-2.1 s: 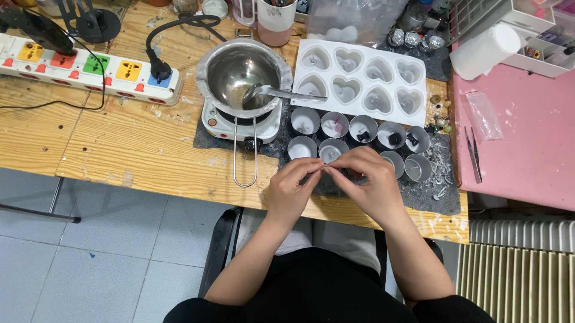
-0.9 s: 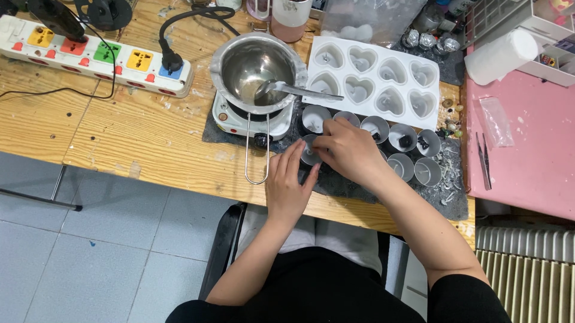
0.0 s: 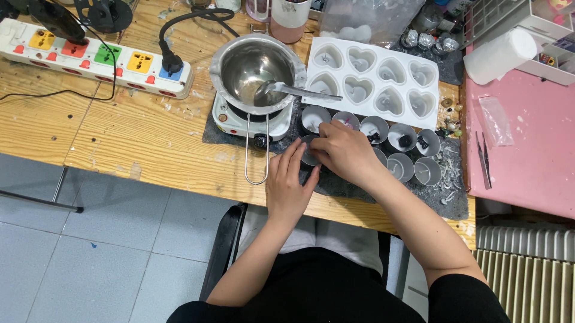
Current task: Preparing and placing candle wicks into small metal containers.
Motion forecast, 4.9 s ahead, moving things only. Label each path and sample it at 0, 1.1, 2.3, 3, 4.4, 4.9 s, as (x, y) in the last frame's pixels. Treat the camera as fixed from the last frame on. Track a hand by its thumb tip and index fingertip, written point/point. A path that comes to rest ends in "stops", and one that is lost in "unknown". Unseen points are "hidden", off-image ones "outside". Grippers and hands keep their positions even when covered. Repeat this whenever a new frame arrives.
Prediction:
dark gray bow charm: hidden hidden hidden (454, 124) (347, 151) (337, 149)
left hand: (317, 170)/(302, 145) (317, 170)/(303, 145) (420, 161)/(422, 149) (406, 124)/(406, 115) (339, 144)/(342, 135) (332, 155)/(336, 143)
right hand: (316, 155)/(317, 150) (316, 154)/(318, 148) (456, 141)/(456, 130) (459, 138)/(461, 129) (361, 149)/(363, 144) (346, 151)/(346, 145)

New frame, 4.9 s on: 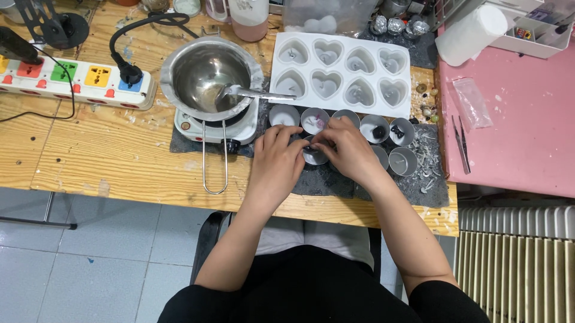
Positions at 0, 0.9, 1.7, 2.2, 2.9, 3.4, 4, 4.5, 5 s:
round greenish charm: hidden hidden hidden hidden (326, 133) (306, 129) (288, 125) stops
left hand: (301, 155)/(304, 142) (299, 157)/(304, 141) (348, 149)/(355, 135) (388, 155)/(393, 145) (296, 168)/(282, 142) (302, 164)/(281, 136) stops
right hand: (317, 149)/(317, 143) (318, 159)/(311, 151) (446, 115)/(446, 108) (436, 117)/(439, 114) (328, 139)/(329, 128) (293, 123)/(287, 115) (303, 126)/(292, 124) (300, 127)/(293, 125) (307, 132)/(295, 129)

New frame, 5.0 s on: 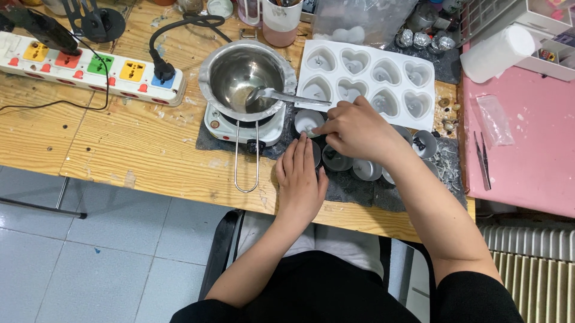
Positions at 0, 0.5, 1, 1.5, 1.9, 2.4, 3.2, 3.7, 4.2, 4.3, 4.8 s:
black bow charm: (437, 135) (437, 135) (437, 135) (437, 135) (437, 135) (436, 133) (391, 153) (313, 159) (306, 159) stops
left hand: (322, 171)/(306, 139) (323, 173)/(308, 140) (328, 173)/(315, 142) (349, 171)/(348, 146) (372, 169)/(375, 145) (352, 172)/(356, 151) (316, 177)/(298, 148) (313, 175)/(292, 148) stops
right hand: (331, 139)/(319, 135) (339, 127)/(321, 122) (356, 137)/(351, 140) (454, 158)/(460, 155) (449, 145)/(454, 138) (432, 140)/(438, 132) (394, 160)/(395, 151) (322, 159)/(319, 153) (318, 160)/(315, 151) (321, 162)/(316, 155) (322, 175)/(312, 161)

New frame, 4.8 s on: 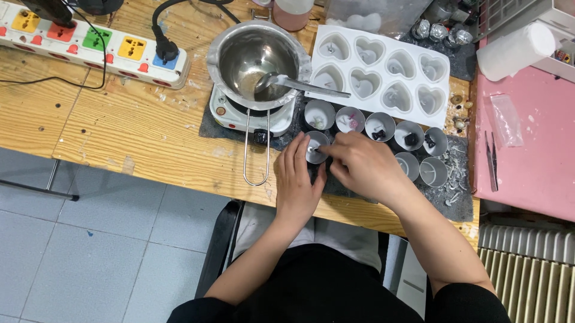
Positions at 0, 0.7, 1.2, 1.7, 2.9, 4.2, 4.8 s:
right hand: (334, 165)/(324, 151) (329, 167)/(321, 160) (329, 166)/(321, 162) (330, 166)/(321, 162) (331, 163)/(326, 159) (331, 166)/(330, 164) (329, 166)/(324, 159)

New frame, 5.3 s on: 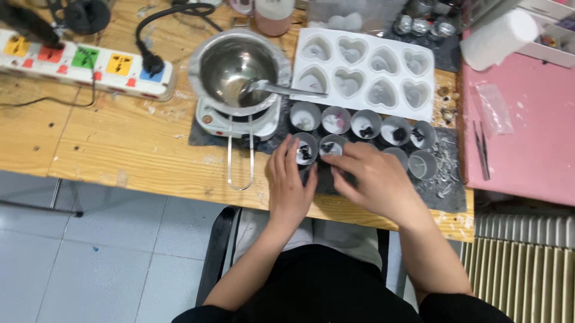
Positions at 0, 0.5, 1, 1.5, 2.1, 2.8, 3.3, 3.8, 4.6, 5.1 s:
small pale bead charm: hidden hidden hidden (441, 112) (396, 123) hidden hidden hidden hidden hidden
left hand: (314, 167)/(294, 140) (321, 174)/(314, 153) (387, 137)/(391, 118) (380, 125)/(386, 110) (377, 134)/(387, 116) (376, 136)/(386, 114) (379, 137)/(385, 116) stops
right hand: (335, 174)/(327, 160) (383, 189)/(392, 186) (460, 127)/(465, 124) (443, 122)/(449, 118) (402, 130)/(402, 121) (402, 134)/(402, 118) (407, 131)/(403, 117) (398, 132)/(394, 119) stops

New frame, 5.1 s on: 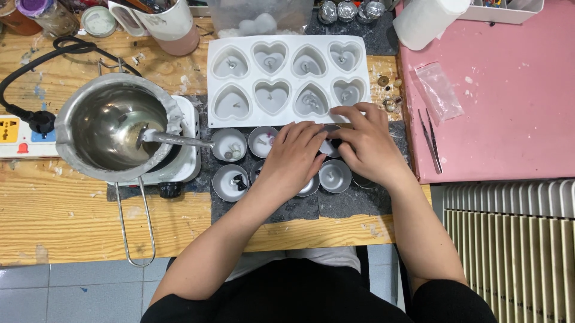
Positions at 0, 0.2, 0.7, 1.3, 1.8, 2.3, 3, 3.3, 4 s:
small metallic charm: hidden hidden hidden hidden hidden hidden hidden (372, 127) (353, 131)
left hand: (322, 159)/(323, 131) (323, 159)/(324, 131) (323, 160)/(324, 132) (324, 161)/(325, 133) (325, 160)/(325, 132) (326, 160)/(327, 130) (327, 160)/(328, 131) (341, 173)/(340, 141) (354, 184)/(349, 145)
right hand: (343, 145)/(333, 137) (347, 145)/(333, 133) (347, 143)/(337, 135) (344, 146)/(333, 138) (343, 146)/(335, 140) (406, 107)/(408, 99) (389, 93)/(398, 89) (375, 133)/(378, 123) (366, 142)/(362, 130)

